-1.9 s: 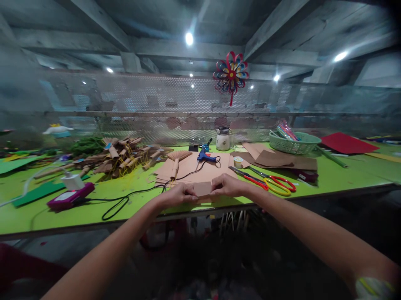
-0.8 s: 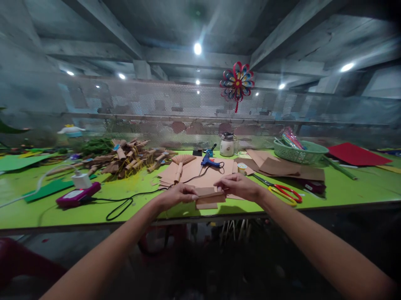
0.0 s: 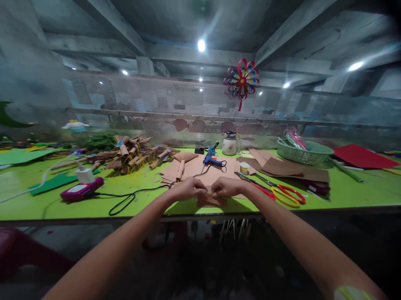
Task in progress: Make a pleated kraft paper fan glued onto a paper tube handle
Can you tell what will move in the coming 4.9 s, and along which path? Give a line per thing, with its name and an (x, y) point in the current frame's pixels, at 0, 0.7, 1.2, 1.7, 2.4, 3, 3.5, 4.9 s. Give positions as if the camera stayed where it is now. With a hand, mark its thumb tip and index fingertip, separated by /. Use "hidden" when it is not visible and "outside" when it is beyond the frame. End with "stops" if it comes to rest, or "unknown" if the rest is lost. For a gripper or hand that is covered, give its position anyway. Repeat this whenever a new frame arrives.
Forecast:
pleated kraft paper piece: (210, 198) (206, 202) (207, 202) (207, 203) (208, 204) (205, 204) (204, 204) (211, 202)
left hand: (205, 193)/(206, 193) (202, 199)/(203, 203) (202, 199)/(202, 203) (199, 204)/(204, 206) (198, 207)/(202, 208) (198, 208)/(202, 210) (192, 210)/(199, 208) (204, 201)/(203, 202)
right hand: (214, 197)/(215, 200) (211, 200)/(210, 202) (214, 202)/(211, 202) (218, 204)/(214, 203) (219, 204)/(218, 204) (214, 213)/(209, 208) (218, 211)/(210, 208) (221, 200)/(220, 199)

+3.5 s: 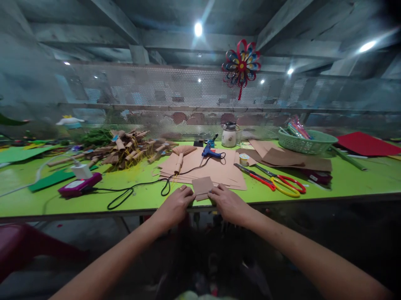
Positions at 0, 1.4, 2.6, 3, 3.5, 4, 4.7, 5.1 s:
pleated kraft paper piece: (202, 197) (210, 194) (210, 191) (212, 189) (212, 186) (208, 194) (204, 197) (203, 197)
left hand: (190, 202)/(197, 200) (202, 194)/(202, 195) (202, 193)/(201, 196) (209, 196)/(210, 198) (210, 196)/(216, 195) (206, 187)/(208, 185) (198, 193)/(199, 195) (199, 194)/(199, 195)
right hand: (217, 202)/(209, 200) (220, 192)/(218, 191) (222, 182)/(214, 185) (215, 192)/(212, 190) (210, 191)/(209, 191) (209, 196)/(211, 200) (210, 194)/(209, 196) (208, 195)/(209, 197)

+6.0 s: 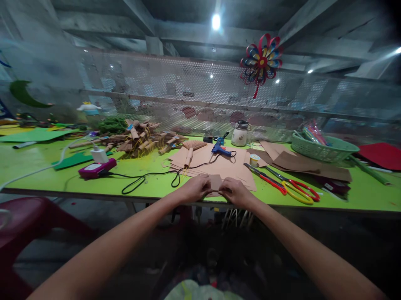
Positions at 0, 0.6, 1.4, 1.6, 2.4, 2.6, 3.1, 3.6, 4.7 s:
left hand: (212, 190)/(209, 192) (209, 190)/(207, 194) (202, 191)/(210, 192) (201, 195)/(205, 197) (205, 189)/(203, 193) (207, 187)/(203, 191) (205, 195)/(200, 195) (208, 188)/(204, 190) (209, 201)/(202, 207)
right hand: (221, 191)/(220, 193) (221, 190)/(220, 195) (220, 196)/(220, 195) (221, 198)/(221, 199) (226, 203)/(223, 201) (226, 202)/(222, 200) (228, 202)/(220, 197) (221, 191)/(221, 192) (225, 194)/(229, 197)

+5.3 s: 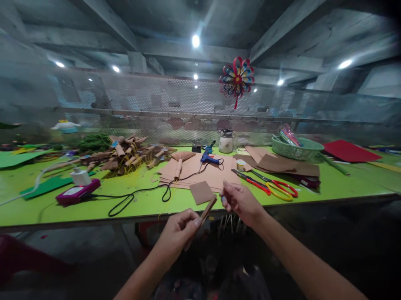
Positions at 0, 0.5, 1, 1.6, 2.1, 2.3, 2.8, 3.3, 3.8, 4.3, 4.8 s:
pleated kraft paper piece: (203, 218) (211, 231) (214, 241) (180, 215) (179, 210) (178, 213) (183, 212) (200, 221) (210, 228) (208, 231) (212, 233)
scissors with yellow and red handles: (274, 186) (274, 186) (274, 186) (274, 186) (271, 184) (274, 186) (274, 226) (235, 230) (236, 234) (235, 241) (237, 237)
left hand: (203, 220)/(198, 232) (212, 234)/(209, 246) (216, 232)/(218, 233) (181, 220)/(179, 211) (182, 218)/(180, 207) (181, 218)/(180, 208) (185, 215)/(183, 208) (202, 223)/(202, 218) (211, 231)/(212, 226) (217, 233)/(215, 228) (216, 234)/(220, 229)
right hand: (223, 185)/(221, 198) (215, 207)/(217, 213) (211, 213)/(216, 219) (275, 184)/(274, 185) (279, 188)/(274, 184) (282, 190)/(275, 185) (269, 263)/(260, 227) (222, 237)/(225, 221) (221, 240)/(223, 223) stops

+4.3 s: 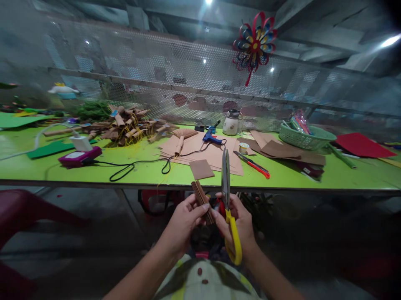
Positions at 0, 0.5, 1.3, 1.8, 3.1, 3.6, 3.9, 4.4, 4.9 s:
pleated kraft paper piece: (203, 203) (206, 204) (205, 205) (208, 203) (205, 205) (191, 188) stops
scissors with yellow and red handles: (228, 213) (231, 210) (229, 208) (232, 207) (225, 212) (216, 230) (211, 230) stops
left hand: (211, 205)/(210, 200) (211, 205)/(215, 201) (211, 204)/(212, 205) (212, 206)/(216, 201) (209, 208)/(211, 209) (195, 190)/(194, 192) stops
right hand: (214, 213)/(218, 198) (214, 213)/(219, 198) (215, 213)/(219, 199) (220, 210)/(221, 196) (213, 218)/(215, 203) (209, 237)/(210, 222) (206, 239)/(208, 222) (207, 236)/(211, 218) (207, 236)/(211, 218)

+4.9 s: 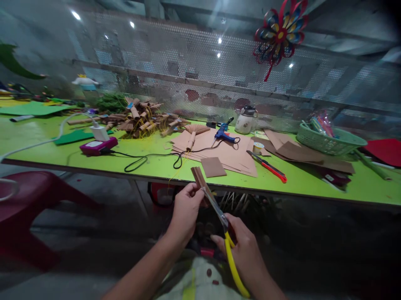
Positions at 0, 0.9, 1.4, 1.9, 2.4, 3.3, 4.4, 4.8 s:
pleated kraft paper piece: (201, 185) (200, 187) (203, 190) (205, 190) (206, 192) (208, 196) (211, 200) (205, 193)
scissors with yellow and red handles: (226, 230) (226, 230) (225, 228) (225, 228) (225, 228) (225, 225) (234, 220) (266, 200)
left hand: (208, 188)/(206, 191) (208, 189)/(205, 191) (210, 194)/(208, 197) (212, 194)/(208, 198) (212, 195)/(208, 200) (214, 199)/(210, 203) (216, 202)/(213, 206) (209, 195)/(209, 196)
right hand: (217, 236)/(222, 218) (216, 236)/(221, 219) (216, 232)/(219, 216) (216, 232)/(219, 215) (217, 231)/(220, 215) (217, 228)/(220, 212) (226, 220)/(229, 208) (261, 201)/(264, 189)

